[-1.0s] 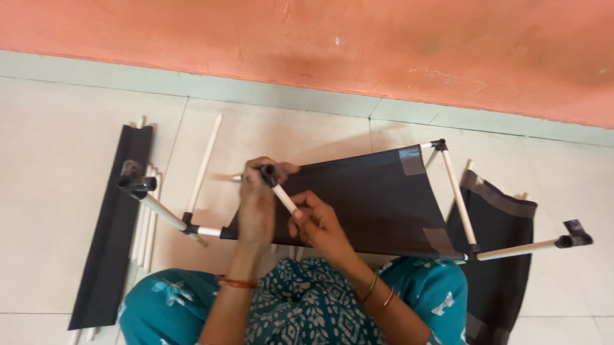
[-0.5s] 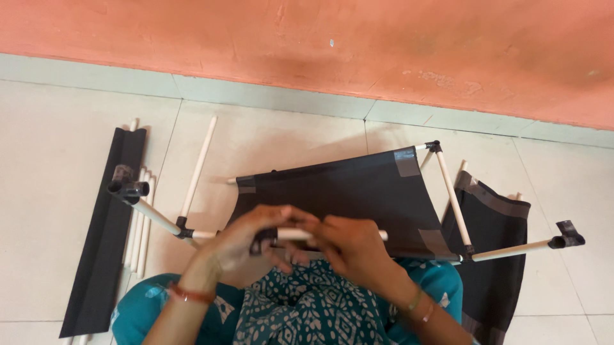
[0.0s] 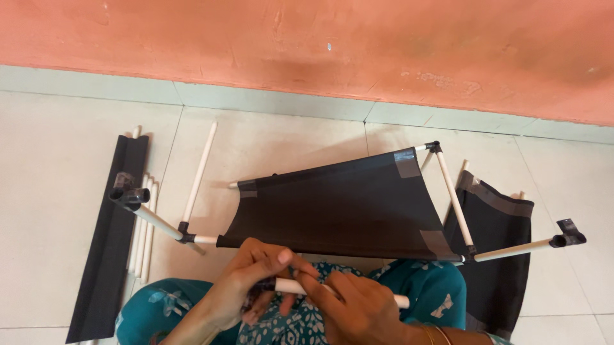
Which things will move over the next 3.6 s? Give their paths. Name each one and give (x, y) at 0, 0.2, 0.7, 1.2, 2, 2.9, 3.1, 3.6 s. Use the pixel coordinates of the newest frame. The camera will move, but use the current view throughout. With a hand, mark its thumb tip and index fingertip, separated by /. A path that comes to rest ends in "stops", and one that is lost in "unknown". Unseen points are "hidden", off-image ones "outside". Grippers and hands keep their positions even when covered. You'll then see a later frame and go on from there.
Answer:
white rod with black corner connector: (312, 288) (294, 251) (258, 162) (251, 141) (245, 129) (237, 121) stops
left hand: (283, 249)/(309, 276) (269, 215)/(296, 237) (226, 132)/(267, 146) (224, 131)/(214, 125) (219, 146)/(211, 127) (223, 149)/(217, 129) stops
right hand: (317, 296)/(305, 272) (297, 260)/(288, 245) (262, 176)/(261, 147) (259, 130)/(252, 121) (244, 121)/(243, 112) (236, 117)/(229, 111) stops

